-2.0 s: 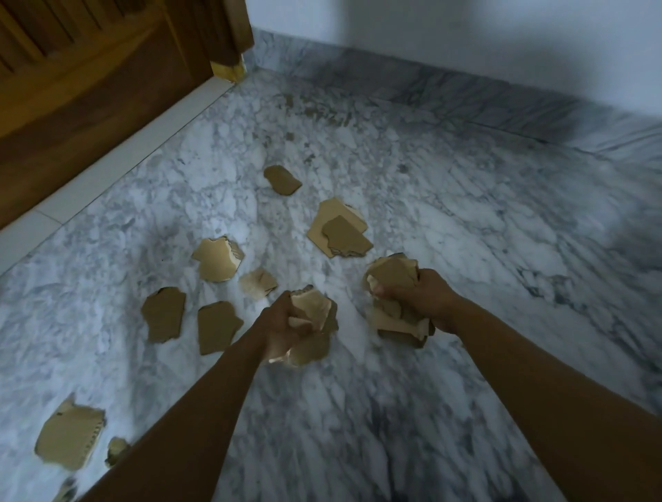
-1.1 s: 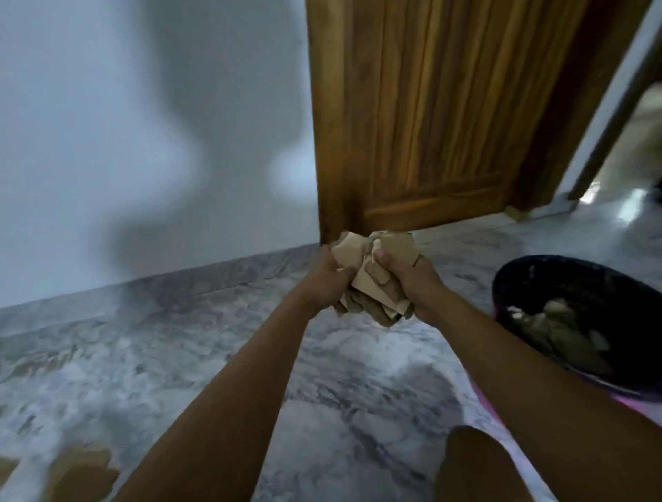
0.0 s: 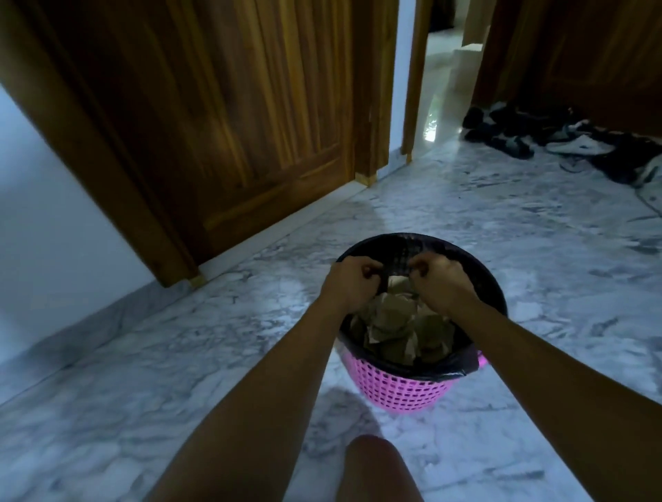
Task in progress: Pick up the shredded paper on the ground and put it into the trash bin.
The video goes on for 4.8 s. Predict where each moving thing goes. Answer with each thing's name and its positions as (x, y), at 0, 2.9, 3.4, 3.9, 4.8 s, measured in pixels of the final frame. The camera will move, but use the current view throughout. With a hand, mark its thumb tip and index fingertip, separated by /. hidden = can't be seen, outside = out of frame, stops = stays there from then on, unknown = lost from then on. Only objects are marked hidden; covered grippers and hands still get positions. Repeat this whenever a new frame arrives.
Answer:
left hand: (376, 276)/(381, 267) outside outside outside unknown
right hand: (416, 269)/(409, 266) outside unknown

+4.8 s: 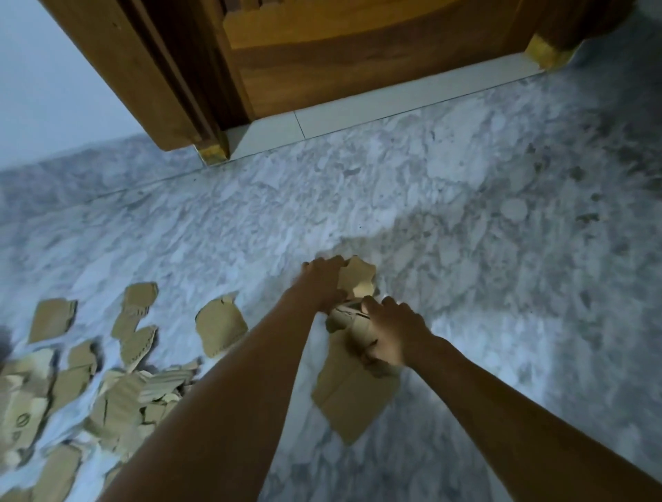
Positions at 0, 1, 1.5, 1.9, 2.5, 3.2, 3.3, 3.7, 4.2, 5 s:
stack of torn cardboard pieces: (354, 373) (237, 422) (228, 421) (216, 413) (224, 324) (218, 401) (226, 406) (207, 389) (167, 451) (220, 383)
bunch of torn cardboard pieces: (356, 277) (191, 319) (233, 314) (102, 333) (89, 444) (162, 432) (170, 425) (89, 427) (50, 441) (68, 455)
left hand: (348, 295)/(342, 263) (187, 335)/(169, 329) (220, 326)/(218, 294) (89, 345)/(74, 307) (75, 460)/(81, 452) (157, 465)/(161, 420) (157, 460)/(161, 421) (67, 449)/(56, 423) (37, 457)/(43, 450) (62, 461)/(56, 463)
right hand: (371, 349)/(365, 302) (248, 400)/(253, 360) (241, 401)/(245, 357) (227, 394)/(222, 370) (223, 348)/(242, 317) (220, 435)/(224, 357) (220, 435)/(237, 373) (197, 408)/(213, 367) (139, 463)/(185, 400) (199, 406)/(227, 367)

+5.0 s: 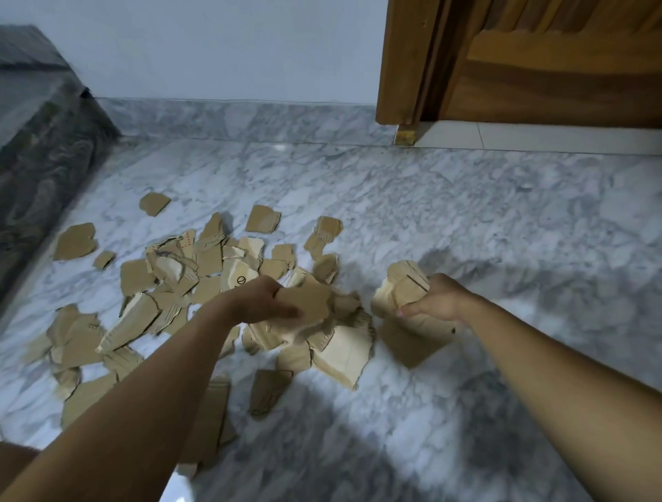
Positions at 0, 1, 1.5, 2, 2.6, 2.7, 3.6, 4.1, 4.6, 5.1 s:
stack of torn cardboard pieces: (408, 308) (371, 344) (397, 299) (371, 312) (351, 354) (352, 355) (346, 274) (357, 280) (456, 214) outside
bunch of torn cardboard pieces: (300, 311) (268, 348) (325, 359) (293, 384) (277, 374) (275, 359) hidden hidden hidden hidden
left hand: (301, 312)/(287, 313) (273, 350)/(264, 344) (317, 369)/(321, 348) (294, 393)/(285, 380) (275, 381)/(278, 354) (268, 365)/(270, 340) (336, 265)/(330, 266) (349, 270)/(336, 264) (465, 191)/(439, 185) outside
right hand: (395, 317)/(408, 300) (345, 342)/(367, 302) (385, 302)/(404, 281) (355, 319)/(375, 300) (340, 361)/(350, 318) (340, 363)/(351, 320) (344, 263)/(368, 250) (361, 273)/(378, 251) (471, 195)/(492, 176) outside

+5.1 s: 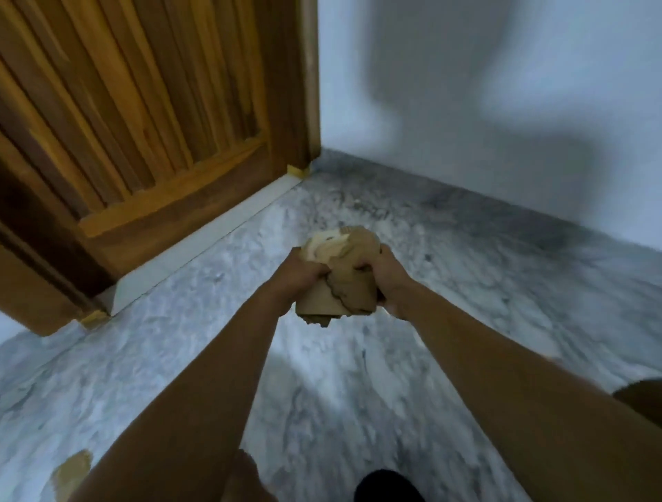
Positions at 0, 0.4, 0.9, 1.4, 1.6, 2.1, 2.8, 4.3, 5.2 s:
stack of torn cardboard pieces: (337, 274) outside hidden hidden hidden hidden hidden hidden hidden
left hand: (336, 264)/(327, 252) outside unknown
right hand: (355, 261)/(362, 248) outside unknown

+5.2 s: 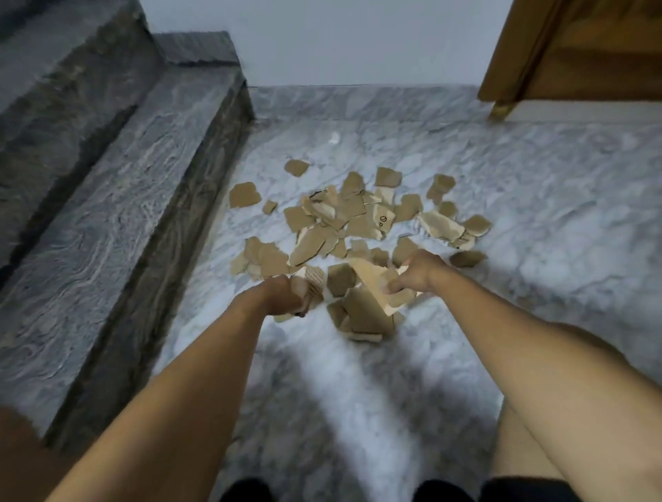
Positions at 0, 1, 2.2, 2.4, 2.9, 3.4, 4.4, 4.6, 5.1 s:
stack of torn cardboard pieces: (383, 284) (374, 293) (356, 312) (349, 311) (348, 312) (372, 290) (362, 251) (353, 250) (345, 247)
bunch of torn cardboard pieces: (303, 292) (300, 285) (315, 255) (275, 286) (291, 303) (313, 281) (296, 245) stops
left hand: (295, 303)/(291, 294) (293, 285)/(297, 277) (309, 267)/(303, 237) (273, 294)/(270, 285) (282, 311)/(288, 286) (309, 290)/(315, 262) (302, 261)/(293, 248) (304, 264)/(292, 254) (302, 261)/(295, 260)
right hand: (382, 292)/(403, 266) (365, 306)/(380, 295) (355, 321)/(364, 294) (353, 322)/(358, 292) (350, 326)/(356, 298) (366, 303)/(384, 279) (357, 266)/(373, 244) (346, 259)/(364, 239) (338, 257)/(353, 235)

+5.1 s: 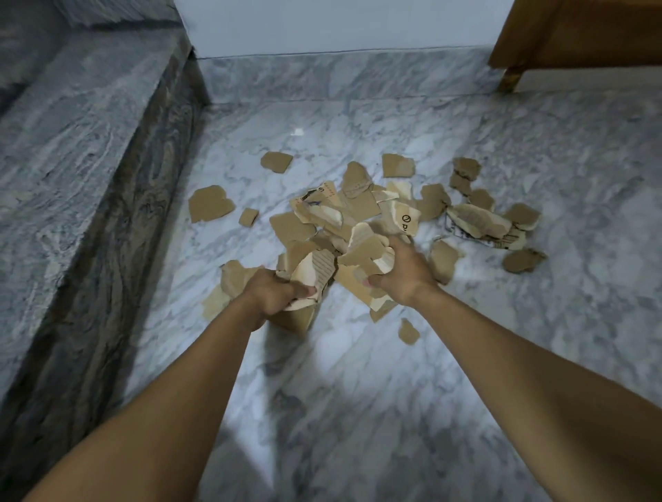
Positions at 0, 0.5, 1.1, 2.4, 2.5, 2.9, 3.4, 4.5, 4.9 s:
stack of torn cardboard pieces: (366, 264) (458, 273) (485, 324) (380, 310) (378, 310) (385, 318) (478, 253) hidden hidden
bunch of torn cardboard pieces: (307, 279) (370, 281) (405, 302) (276, 298) (278, 297) (298, 291) (410, 248) hidden hidden
left hand: (313, 293)/(299, 290) (366, 305)/(358, 283) (412, 324)/(394, 284) (282, 314)/(263, 297) (281, 316)/(262, 299) (306, 311)/(287, 283) (422, 261)/(429, 258) unknown
right hand: (362, 280)/(377, 246) (461, 297)/(457, 268) (498, 356)/(493, 331) (385, 324)/(392, 291) (385, 323)/(392, 289) (387, 326)/(398, 301) (486, 272)/(495, 251) unknown

